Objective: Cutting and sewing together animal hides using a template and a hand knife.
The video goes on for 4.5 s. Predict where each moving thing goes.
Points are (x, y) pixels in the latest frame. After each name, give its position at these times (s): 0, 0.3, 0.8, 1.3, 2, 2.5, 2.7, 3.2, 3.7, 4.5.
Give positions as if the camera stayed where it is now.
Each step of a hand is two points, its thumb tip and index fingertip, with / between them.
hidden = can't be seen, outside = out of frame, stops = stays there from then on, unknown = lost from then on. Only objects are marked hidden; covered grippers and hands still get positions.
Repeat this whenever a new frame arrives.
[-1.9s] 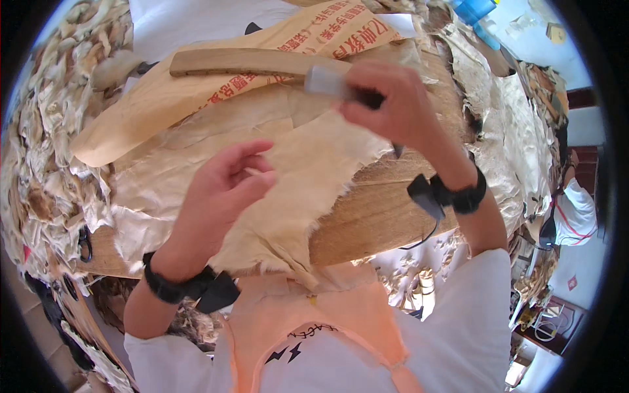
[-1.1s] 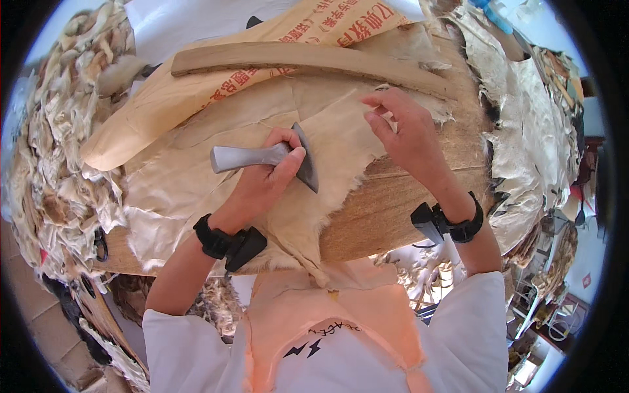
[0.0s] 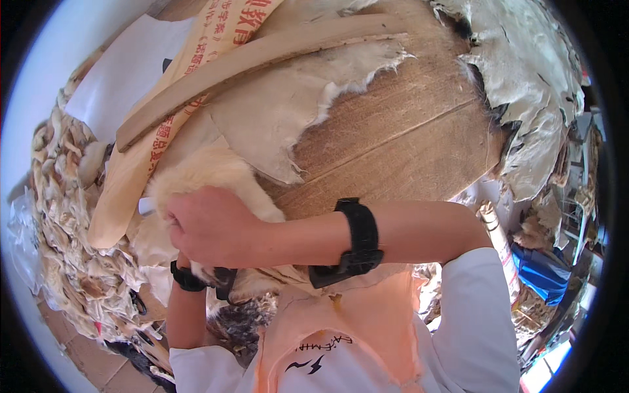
metal hand knife with fan-shaped blade: (147, 205) (198, 196) (180, 211) (188, 210) (190, 200) (200, 214) (212, 223) (226, 219) (208, 271) (425, 103)
cream hide with tan fur: (206, 182) (228, 217) (240, 219) (252, 218) (253, 219) (256, 229) (254, 242) (213, 236) (236, 251) (234, 197)
left hand: (210, 212)/(214, 209) (201, 191)/(209, 188) (224, 180)/(227, 174) (246, 187)/(236, 179) (241, 169)/(232, 167) (249, 184)/(241, 178) (261, 197)/(254, 187) (276, 200)/(259, 186) (253, 235)/(245, 228) (204, 222)/(205, 192)
right hand: (175, 229)/(182, 225) (254, 124)/(260, 134) (243, 139)/(242, 136) (249, 135)/(245, 137) (251, 141)/(248, 146) (251, 136)/(245, 141) (260, 144)/(255, 144) (342, 182)/(338, 185) (277, 238)/(260, 195) (405, 94)/(415, 83)

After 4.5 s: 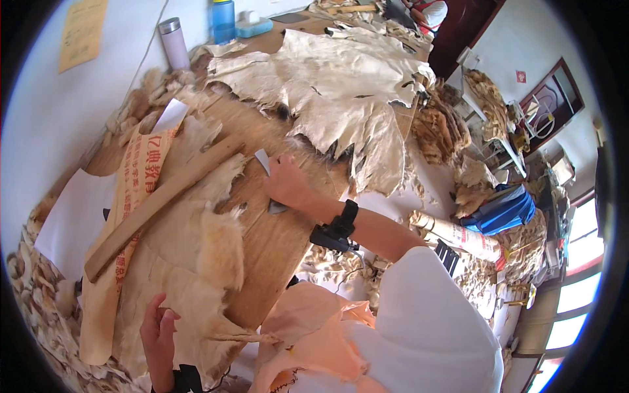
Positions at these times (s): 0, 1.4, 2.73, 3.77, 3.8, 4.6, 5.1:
cream hide with tan fur: (182, 300) (182, 300) (182, 300) (182, 300) (182, 300) (196, 315) (204, 323)
large white hide with black fur: (329, 88) (336, 79) (321, 76) stops
needle with white thread: hidden hidden (331, 139) hidden hidden hidden (218, 272)
left hand: (167, 314)/(162, 295) (171, 325)/(170, 310) (182, 325)/(177, 312) (194, 321)/(188, 302) (196, 321)/(191, 302) (173, 269)/(171, 268) (173, 287)/(174, 286)
right hand: (268, 181)/(273, 170) (401, 124)/(403, 139) (322, 119)/(322, 118) (228, 233)/(219, 236) (228, 233)/(220, 237) (198, 255)/(188, 254) (205, 259)/(203, 262)

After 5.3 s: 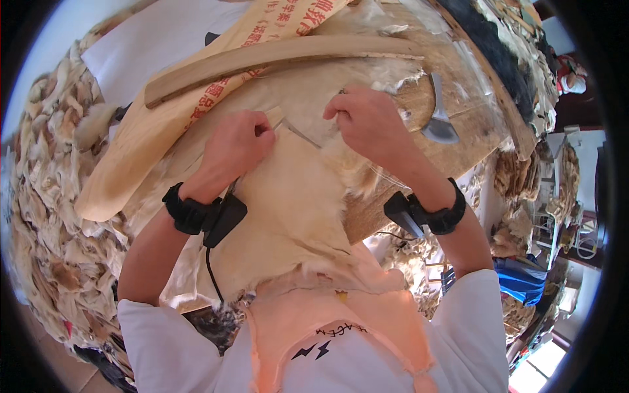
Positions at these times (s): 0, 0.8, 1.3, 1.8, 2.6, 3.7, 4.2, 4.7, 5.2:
needle with white thread: (378, 172) (305, 120) (300, 132) (304, 127) (308, 126) hidden (367, 166) (340, 142) (320, 125)
left hand: (268, 136)/(264, 135) (288, 136)/(296, 123) (290, 138)/(301, 118) (295, 131)/(299, 121) (290, 131)/(294, 125) (293, 128)/(297, 121) (294, 132)/(295, 128) (292, 133)/(294, 127) (290, 136)/(298, 129)
right hand: (342, 112)/(332, 115) (305, 139)/(311, 125) (304, 146)/(314, 121) (309, 134)/(315, 125) (323, 123)/(323, 124) (309, 136)/(306, 122) (356, 58)/(355, 56) unknown

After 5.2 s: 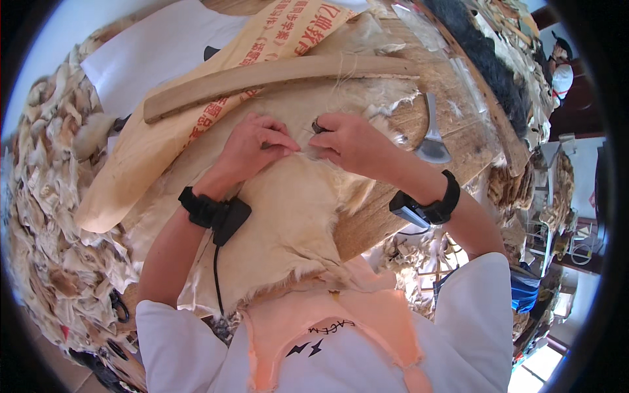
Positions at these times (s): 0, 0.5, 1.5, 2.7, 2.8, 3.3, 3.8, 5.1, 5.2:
cream hide with tan fur: (280, 216) (280, 215) (276, 221) (273, 220) (274, 218) (275, 221) (277, 218) (260, 217) (260, 217)
needle with white thread: (314, 145) (341, 143) (298, 163) (310, 243) (308, 212) (302, 160) (345, 198) (291, 62) (270, 87)
left hand: (286, 155)/(293, 148) (285, 155)/(293, 148) (286, 148)/(289, 139) (285, 144)/(284, 141) (287, 147)/(289, 142) (288, 152)/(288, 142) (290, 147)/(292, 145) (77, 231)/(55, 224) (122, 236)/(95, 221)
right hand: (326, 152)/(319, 149) (353, 143)/(356, 141) (315, 179)/(318, 178) (334, 257)/(330, 254) (329, 234)/(323, 230) (322, 180)/(318, 178) (378, 212)/(372, 208) (312, 41)/(299, 37) (298, 84)/(285, 82)

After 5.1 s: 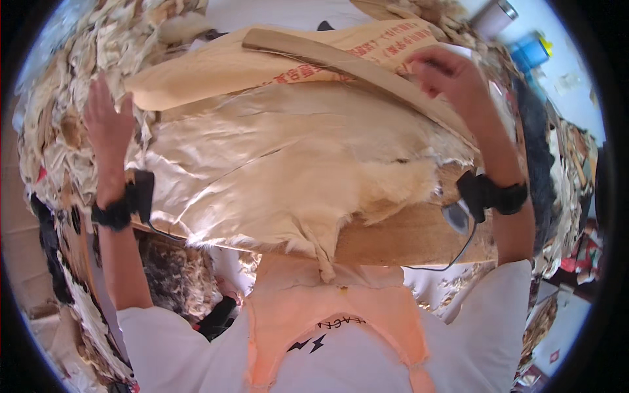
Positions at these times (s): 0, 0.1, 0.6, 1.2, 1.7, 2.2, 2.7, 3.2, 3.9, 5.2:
cream hide with tan fur: (290, 182) (290, 182) (276, 181) (268, 186) (282, 200) (267, 204) (256, 199) (269, 194) (266, 196) (266, 199)
needle with white thread: (393, 74) (364, 83) (353, 137) (357, 139) (321, 146) (282, 155) (243, 165) (270, 155) (255, 162) (249, 160)
left hand: (119, 91)/(105, 72) (159, 120)/(145, 91) (344, 190)/(340, 145) (341, 196)/(340, 148) (300, 236)/(270, 187) (219, 235)/(197, 215) (230, 184)/(226, 172) (251, 173)/(252, 160) (245, 172)/(243, 160) (242, 166)/(242, 158)
right hand: (419, 68)/(410, 60) (387, 94)/(378, 87) (363, 146)/(359, 137) (360, 148)/(361, 138) (351, 141)/(347, 133) (351, 135)/(352, 127) (253, 160)/(245, 153) (271, 149)/(264, 145) (266, 157)/(260, 148) (258, 157)/(255, 154)

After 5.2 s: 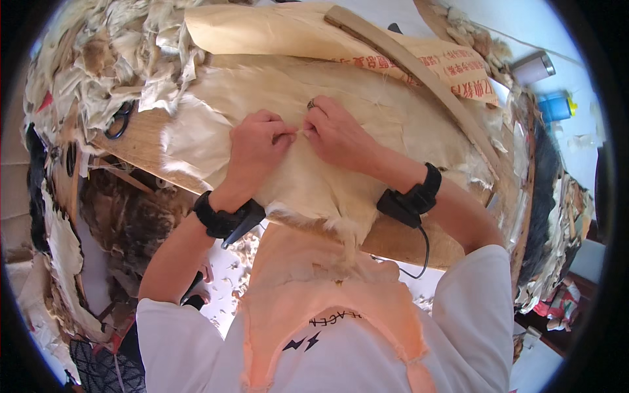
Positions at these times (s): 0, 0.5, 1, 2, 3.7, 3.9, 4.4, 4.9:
needle with white thread: (300, 131) (304, 130) (300, 130) hidden (326, 180) (328, 188) (313, 171) (303, 146)
right hand: (310, 130)/(308, 126) (312, 124)/(309, 119) (308, 126)/(305, 116) (299, 149)/(291, 145) (340, 174)/(341, 170) (349, 205)/(347, 203) (334, 188)/(333, 187) (322, 157)/(317, 152)

